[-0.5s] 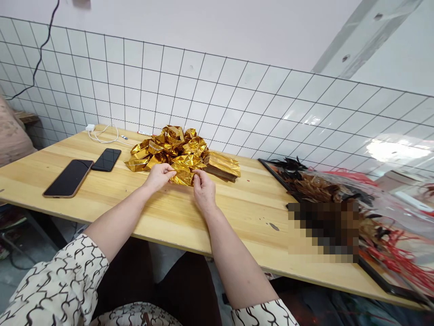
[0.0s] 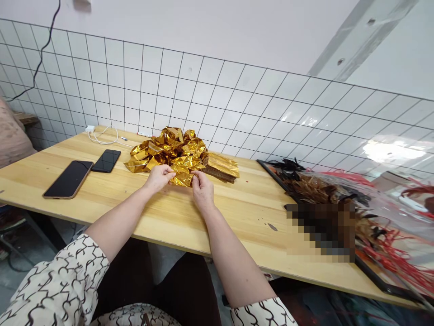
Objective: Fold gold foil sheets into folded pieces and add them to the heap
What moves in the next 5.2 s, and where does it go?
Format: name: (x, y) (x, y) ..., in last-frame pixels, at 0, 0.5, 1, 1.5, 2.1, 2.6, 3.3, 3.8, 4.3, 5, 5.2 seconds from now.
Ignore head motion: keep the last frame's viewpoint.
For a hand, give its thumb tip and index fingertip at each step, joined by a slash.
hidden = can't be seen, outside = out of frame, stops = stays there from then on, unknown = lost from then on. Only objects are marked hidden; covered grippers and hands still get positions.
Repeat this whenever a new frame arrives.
folded gold foil piece: (182, 178) (181, 178) (177, 173) (178, 172) (185, 154) (179, 125) (176, 128) stops
gold foil sheet with pale backing: hidden hidden hidden hidden hidden hidden hidden (224, 165) (222, 165) (182, 174) (183, 174)
left hand: (178, 175)/(172, 176) (176, 173)/(175, 174) (171, 168)/(168, 171) (170, 163)/(167, 171) (170, 163)/(167, 171) (178, 169)/(178, 174) (180, 184)/(177, 185) (179, 184)/(176, 184) (181, 181)/(178, 185) (179, 170)/(177, 168) (178, 169)/(177, 167)
right hand: (192, 175)/(187, 174) (193, 176)/(187, 174) (192, 179)/(187, 176) (191, 181)/(185, 181) (193, 165)/(190, 161) (186, 131)/(192, 124) (213, 173)/(213, 175) (216, 174)/(213, 175) (216, 170)/(216, 175) (203, 176)/(205, 173) (203, 177)/(202, 173)

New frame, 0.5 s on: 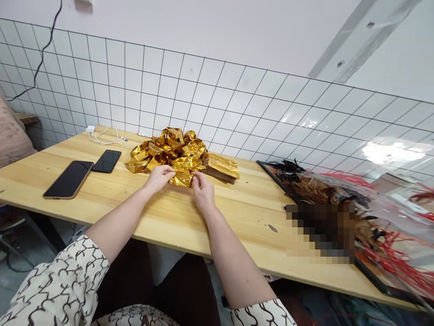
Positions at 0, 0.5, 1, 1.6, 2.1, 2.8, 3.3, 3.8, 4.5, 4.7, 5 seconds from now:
folded gold foil piece: (182, 178) (178, 174) (179, 173) (186, 155) (180, 125) (176, 129) stops
gold foil sheet with pale backing: hidden hidden hidden hidden hidden hidden (224, 166) (222, 165) (183, 174) (183, 175) (182, 180)
left hand: (176, 174)/(175, 174) (171, 168)/(169, 171) (170, 163)/(167, 171) (170, 163)/(168, 171) (178, 170)/(178, 174) (180, 185)/(177, 185) (179, 185)/(176, 185) (181, 181)/(178, 186) (179, 170)/(177, 169) (178, 170)/(177, 168) (175, 179)/(175, 177)
right hand: (193, 176)/(188, 175) (192, 179)/(187, 177) (191, 181)/(185, 181) (193, 165)/(191, 162) (186, 132)/(192, 125) (213, 174)/(213, 176) (216, 174)/(213, 176) (216, 171)/(216, 176) (204, 177)/(205, 174) (203, 178)/(202, 174) (197, 184)/(198, 187)

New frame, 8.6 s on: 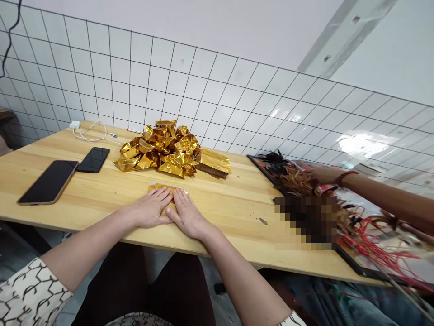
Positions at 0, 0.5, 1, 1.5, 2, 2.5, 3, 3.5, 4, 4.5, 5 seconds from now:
left hand: (176, 219)/(174, 194) (163, 209)/(159, 195) (161, 196)/(159, 192) (161, 195)/(162, 187) (161, 195)/(163, 186) (165, 195)/(164, 185) (161, 194)/(157, 183) (157, 193)/(159, 186) (156, 193)/(160, 186) (155, 194)/(157, 191) (154, 194)/(159, 194)
right hand: (162, 209)/(169, 191) (169, 211)/(175, 193) (180, 194)/(179, 194) (178, 194)/(178, 188) (177, 194)/(175, 186) (174, 200)/(170, 204) (177, 200)/(172, 202) (180, 197)/(179, 187) (181, 196)/(181, 187) (182, 198)/(180, 188) (182, 199)/(182, 199)

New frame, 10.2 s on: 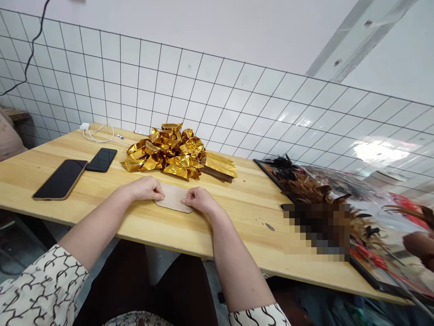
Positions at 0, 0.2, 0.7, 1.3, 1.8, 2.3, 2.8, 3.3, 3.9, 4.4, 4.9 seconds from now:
left hand: (162, 199)/(161, 202) (167, 198)/(162, 199) (158, 196)/(154, 194) (167, 195)/(165, 196) (173, 198)/(169, 198) (172, 198)/(169, 198) (165, 196)/(161, 195) (157, 194)/(152, 192) (153, 193)/(157, 184) (152, 192)/(162, 183) (152, 193)/(164, 181)
right hand: (180, 201)/(189, 203) (180, 201)/(189, 203) (179, 201)/(190, 203) (181, 201)/(189, 202) (180, 197)/(188, 200) (175, 198)/(184, 200) (181, 201)/(190, 202) (188, 203)/(196, 203) (193, 203)/(192, 192) stops

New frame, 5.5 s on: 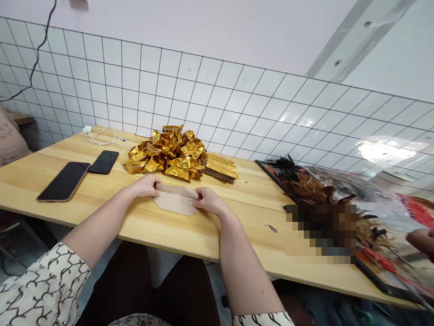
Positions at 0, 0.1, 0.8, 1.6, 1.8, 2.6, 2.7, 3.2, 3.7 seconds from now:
left hand: (157, 195)/(160, 192) (157, 194)/(160, 192) (166, 195)/(163, 188) (158, 192)/(164, 192) (157, 193)/(164, 193) (165, 197)/(166, 199) (171, 197)/(166, 200) (171, 198)/(166, 196) (160, 195)/(157, 193)
right hand: (195, 204)/(197, 200) (195, 204)/(197, 200) (195, 201)/(197, 197) (190, 198)/(185, 196) (190, 199)/(184, 199) (181, 203)/(176, 202) (181, 204)/(175, 202) (181, 202)/(174, 201) (188, 203)/(184, 203)

